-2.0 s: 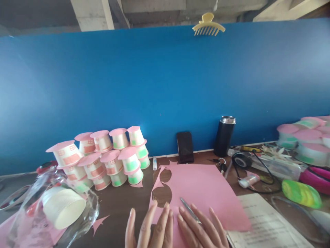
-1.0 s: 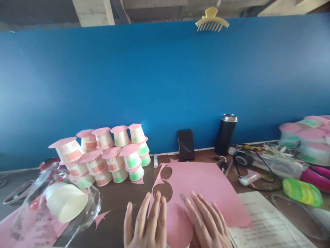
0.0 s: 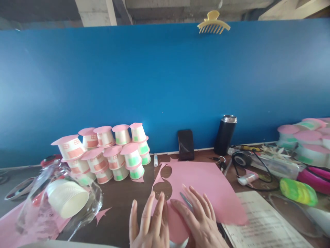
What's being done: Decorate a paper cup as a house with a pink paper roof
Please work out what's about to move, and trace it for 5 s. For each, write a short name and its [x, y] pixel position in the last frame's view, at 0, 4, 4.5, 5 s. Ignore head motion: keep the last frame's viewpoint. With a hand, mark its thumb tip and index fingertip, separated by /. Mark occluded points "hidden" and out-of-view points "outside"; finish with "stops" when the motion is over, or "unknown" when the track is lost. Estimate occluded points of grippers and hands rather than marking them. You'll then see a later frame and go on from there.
left hand: [163, 219]/[169, 202] [152, 211]/[143, 185] [174, 226]/[153, 192] [169, 225]/[156, 192]
right hand: [178, 230]/[175, 201] [199, 225]/[201, 197] unknown

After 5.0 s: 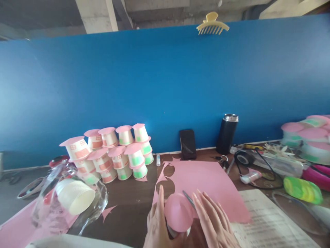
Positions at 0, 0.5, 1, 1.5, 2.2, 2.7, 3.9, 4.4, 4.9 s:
left hand: [172, 222]/[159, 190] [182, 225]/[173, 192] [181, 224]/[172, 193] [177, 220]/[173, 196] [176, 222]/[173, 193] [171, 218]/[171, 193] [180, 227]/[178, 207] [169, 223]/[171, 201] [166, 218]/[165, 197]
right hand: [195, 230]/[196, 197] [195, 226]/[188, 198] [186, 228]/[187, 191] [177, 237]/[179, 195] [174, 239]/[177, 194] [195, 223]/[187, 198] [189, 239]/[181, 213] [195, 232]/[195, 204] [193, 231]/[197, 198]

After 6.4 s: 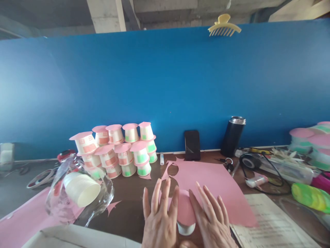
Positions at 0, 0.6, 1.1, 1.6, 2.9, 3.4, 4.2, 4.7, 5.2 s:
paper cup with pink cone roof: [186, 211] [186, 212] [185, 211] [186, 211] [187, 209] [185, 206] [183, 208] [181, 205] [176, 207]
left hand: [177, 211]/[178, 187] [177, 211]/[178, 186] [175, 213]/[175, 190] [178, 217]/[180, 196] [181, 222]/[181, 202] [184, 228]/[184, 206] [186, 218]/[166, 189] [181, 213]/[169, 193] [171, 206]/[166, 187]
right hand: [192, 222]/[191, 192] [187, 228]/[190, 191] [199, 219]/[193, 195] [197, 226]/[193, 201] unknown

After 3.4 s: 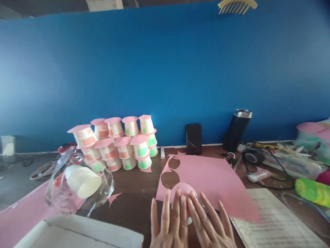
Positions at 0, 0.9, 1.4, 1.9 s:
paper cup with pink cone roof: [186, 200] [183, 201] [181, 198] [176, 201]
left hand: [184, 220]/[185, 200] [187, 211]/[166, 183] [182, 206]/[170, 187] [172, 200]/[167, 182]
right hand: [193, 230]/[189, 204] [214, 216]/[222, 185] [212, 212]/[219, 184] [211, 211]/[219, 183]

